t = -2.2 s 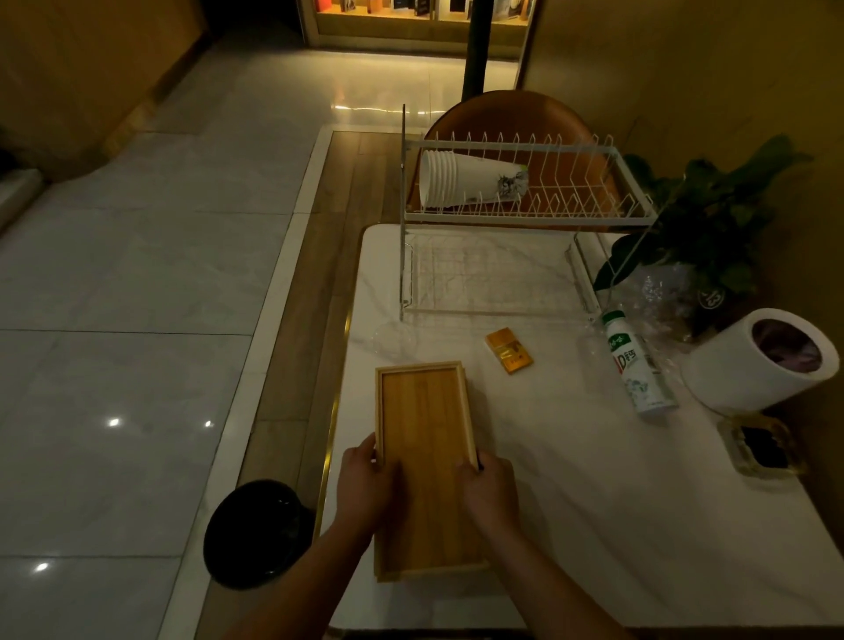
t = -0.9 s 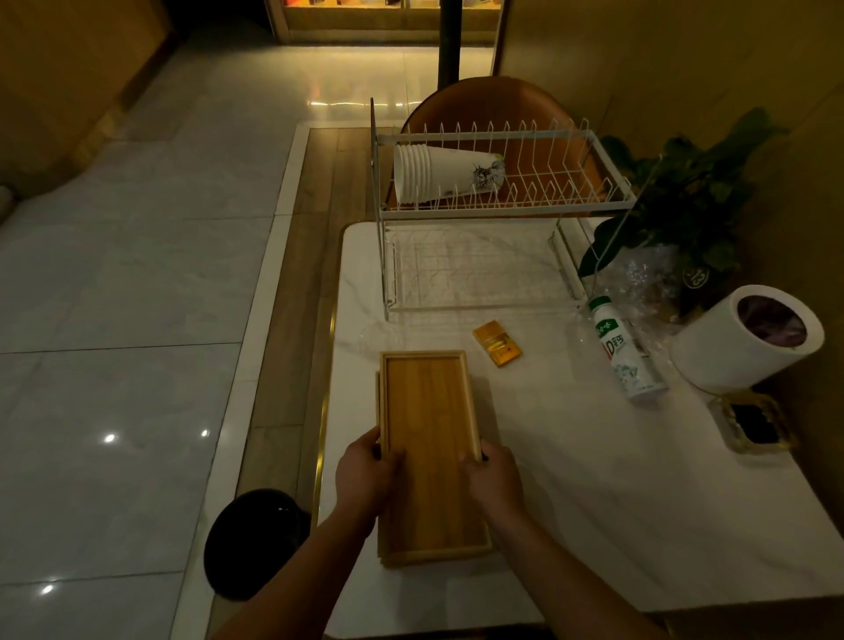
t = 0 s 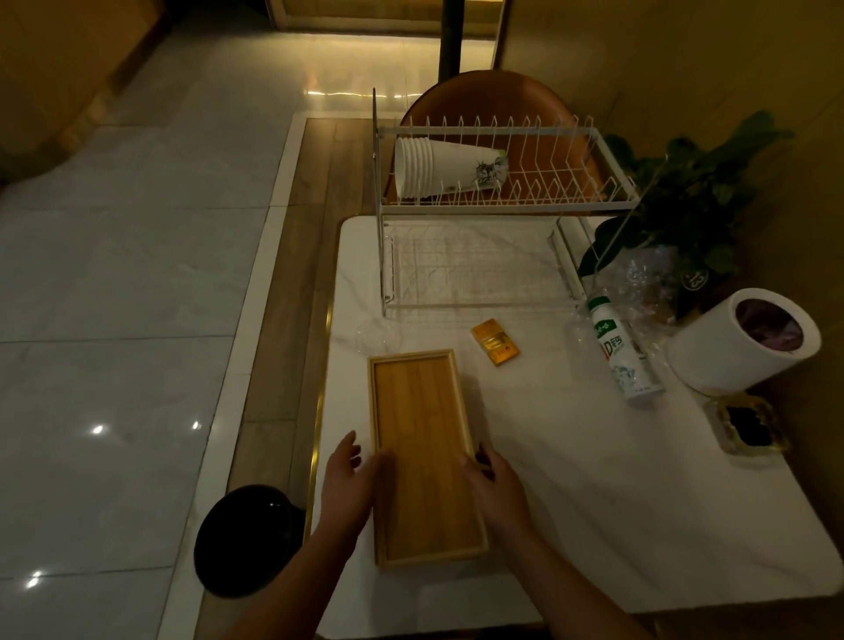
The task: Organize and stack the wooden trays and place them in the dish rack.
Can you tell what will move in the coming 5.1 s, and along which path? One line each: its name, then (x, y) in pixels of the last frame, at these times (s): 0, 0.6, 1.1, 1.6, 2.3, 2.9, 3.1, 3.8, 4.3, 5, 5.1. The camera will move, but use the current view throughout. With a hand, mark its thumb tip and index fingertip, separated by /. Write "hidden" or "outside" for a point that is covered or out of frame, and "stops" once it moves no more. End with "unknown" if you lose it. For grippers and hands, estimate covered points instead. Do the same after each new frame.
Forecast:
left hand: (384, 450)/(354, 431) (397, 467)/(387, 445) (380, 399)/(374, 391) (382, 393)/(379, 383) (342, 555)/(355, 576) (374, 530)/(389, 549) (379, 534)/(391, 545) (405, 480)/(391, 481) (404, 483)/(390, 482) (419, 491)/(400, 472) (425, 488)/(399, 460)
right hand: (461, 458)/(478, 443) (455, 468)/(464, 449) (448, 388)/(450, 386) (446, 379)/(458, 372) (458, 378)/(477, 363) (418, 357)/(427, 365) (417, 358)/(430, 366) (471, 455)/(457, 467) (468, 454)/(453, 457) (471, 471)/(467, 456) (473, 471)/(468, 456)

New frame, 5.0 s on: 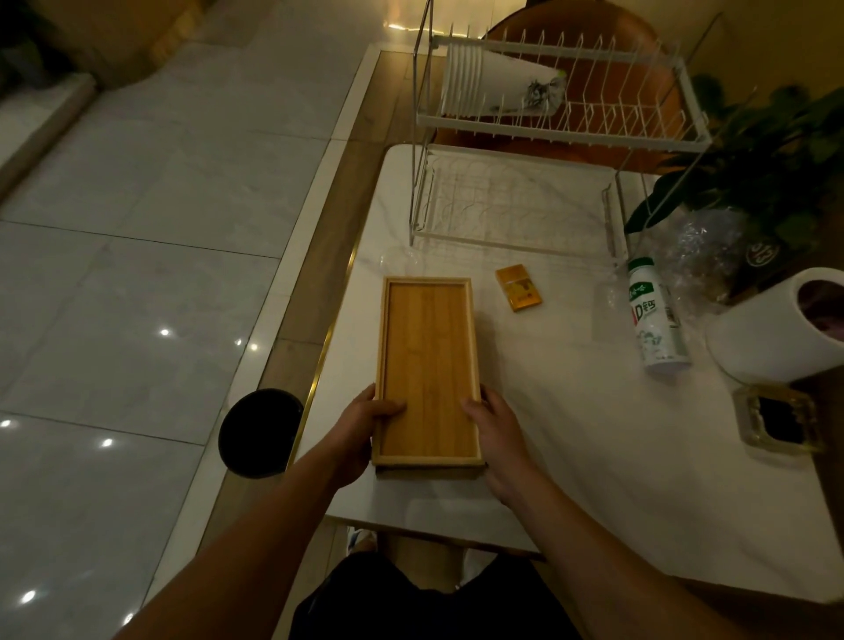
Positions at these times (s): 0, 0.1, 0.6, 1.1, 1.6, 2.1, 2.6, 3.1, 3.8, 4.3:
stack of wooden trays: (427, 369) (430, 369) (433, 358) (435, 337) (484, 273) (487, 222) (478, 188) (473, 176) stops
left hand: (407, 400)/(396, 385) (412, 396)/(397, 373) (416, 388)/(399, 355) (405, 354)/(397, 320) (393, 269)/(390, 258) (417, 204)/(410, 199) (418, 204)/(415, 204) (439, 201)/(433, 241) (441, 196)/(439, 227) (447, 208)/(443, 222)
right hand: (461, 394)/(462, 382) (463, 394)/(463, 382) (463, 385)/(480, 359) (441, 361)/(462, 335) (496, 284)/(505, 270) (488, 226)/(508, 218) (481, 187)/(495, 179) (480, 176)/(488, 169) (489, 174)/(504, 171) (486, 173)/(498, 165)

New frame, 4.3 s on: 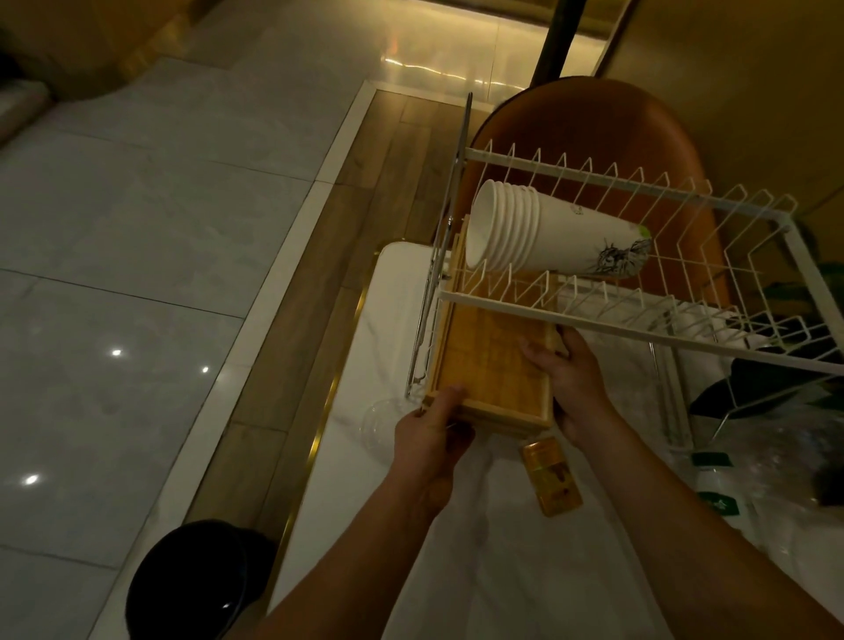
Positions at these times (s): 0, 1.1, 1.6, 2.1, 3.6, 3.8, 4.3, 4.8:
stack of wooden trays: (498, 330) (488, 326) (486, 329) (484, 325) (482, 324) (482, 324) (483, 320) (480, 328)
left hand: (464, 389)/(455, 397) (458, 386)/(448, 392) (424, 400)/(402, 386) (438, 405)/(416, 378) (413, 374)/(414, 378) (413, 376)/(415, 378) (415, 375)/(418, 378) (413, 378)/(407, 380)
right hand: (520, 339)/(533, 319) (508, 342)/(521, 319) (505, 402)/(550, 336) (498, 422)/(523, 363) (529, 345)/(517, 336) (530, 347)/(521, 338) (530, 342)/(522, 337) (549, 356)/(527, 360)

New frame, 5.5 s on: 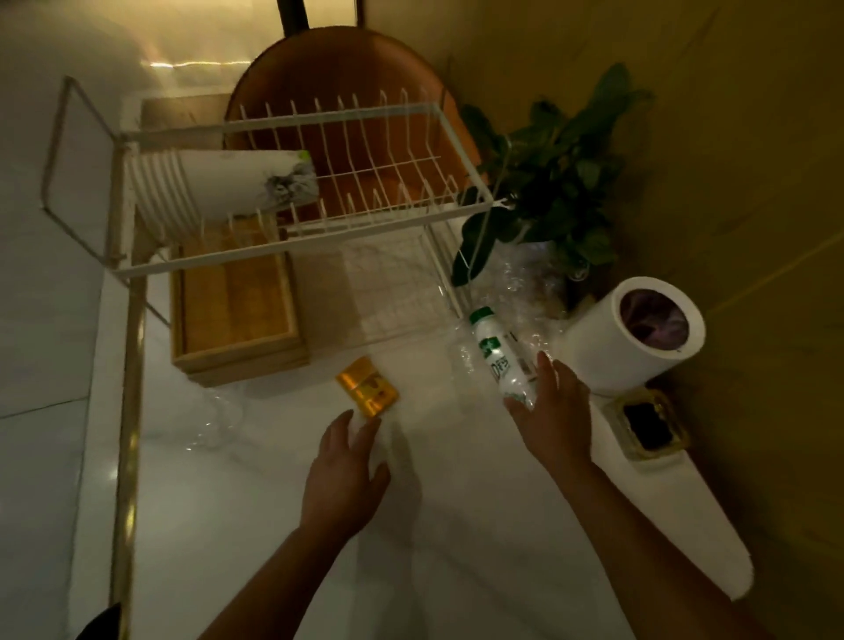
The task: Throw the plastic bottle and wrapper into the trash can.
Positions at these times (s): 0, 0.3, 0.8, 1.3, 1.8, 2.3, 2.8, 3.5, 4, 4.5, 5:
white plastic bottle with green cap: (504, 359) (493, 390) (444, 440) (390, 453) (386, 475) (390, 480) (373, 490) outside outside outside outside
clear crumpled plastic wrapper: (521, 297) (521, 313) (486, 379) (485, 399) (469, 439) (470, 437) (435, 455) (272, 586) outside outside outside
left hand: (389, 464)/(372, 413) (387, 447)/(363, 398) (411, 471)/(378, 436) (417, 451)/(402, 444) (404, 468)/(397, 462) (405, 472)/(401, 465) (388, 489)/(389, 463) outside/(138, 635) outside outside outside
right hand: (507, 402)/(543, 358) (487, 440)/(525, 396) (439, 492)/(470, 438) (487, 422)/(530, 388) (533, 423)/(514, 386) (461, 517)/(453, 468) (431, 499)/(426, 482) (302, 611)/(267, 552) outside outside outside

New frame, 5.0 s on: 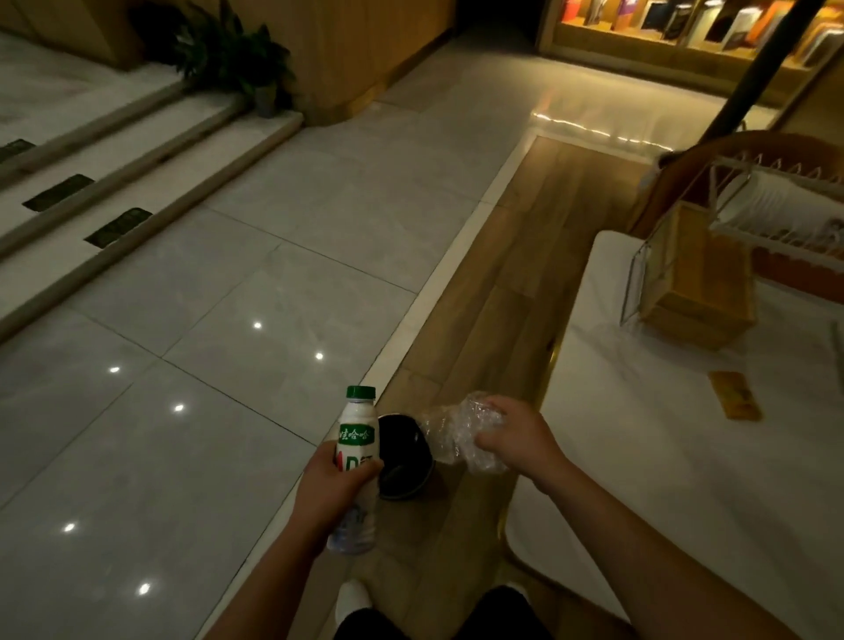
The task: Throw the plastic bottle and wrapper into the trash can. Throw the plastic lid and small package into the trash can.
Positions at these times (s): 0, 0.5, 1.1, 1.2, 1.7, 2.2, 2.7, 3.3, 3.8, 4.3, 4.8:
white plastic bottle with green cap: (355, 468) (343, 464) (368, 459) (364, 462) (378, 473) (382, 470) (391, 460) stops
clear crumpled plastic wrapper: (462, 433) (427, 438) (406, 444) (404, 449) (400, 467) stops
left hand: (379, 460)/(361, 455) (360, 446)/(340, 433) (384, 432)/(372, 430) (381, 435)/(370, 433) (392, 448)/(381, 442) (391, 447)/(379, 441) (391, 446)/(385, 435) (387, 417)/(386, 405) (404, 414)/(407, 390) (453, 427)/(464, 401) (490, 472)/(495, 444)
right hand: (473, 436)/(478, 398) (441, 436)/(444, 408) (417, 439)/(419, 424) (415, 444)/(418, 430) (401, 461)/(406, 443) (394, 456)/(406, 436) (398, 452)/(407, 434) (402, 423)/(415, 415) (447, 411)/(457, 404) (523, 465)/(544, 457) (593, 536)/(613, 531)

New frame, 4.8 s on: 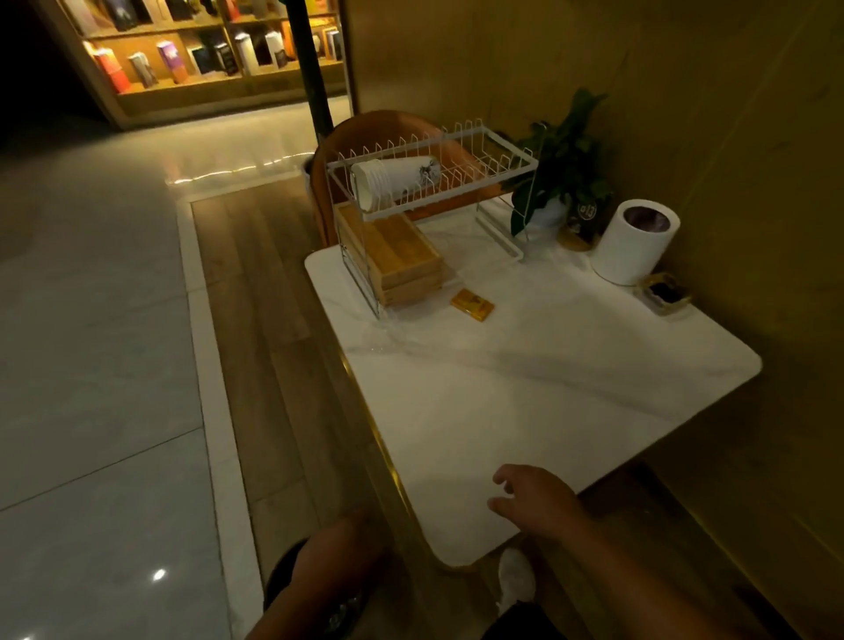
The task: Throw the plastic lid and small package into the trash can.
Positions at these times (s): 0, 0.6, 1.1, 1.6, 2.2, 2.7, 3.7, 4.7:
clear round plastic lid: (377, 335) (377, 335) (377, 335) (391, 329) (418, 337) (462, 353) (470, 482) outside
small orange package: (472, 305) (472, 305) (472, 305) (471, 301) (495, 305) (528, 322) (543, 420) (311, 637)
left hand: (388, 542)/(373, 510) (424, 446)/(403, 430) (416, 348)/(381, 328) (419, 331)/(373, 318) (439, 338)/(398, 323) (492, 356)/(444, 339) (505, 492)/(442, 457) outside
right hand: (485, 499)/(492, 476) (512, 401)/(510, 391) (489, 339)/(490, 321) (466, 320)/(481, 291) (500, 319)/(505, 306) (534, 335)/(535, 325) (557, 443)/(556, 422) outside/(324, 614)

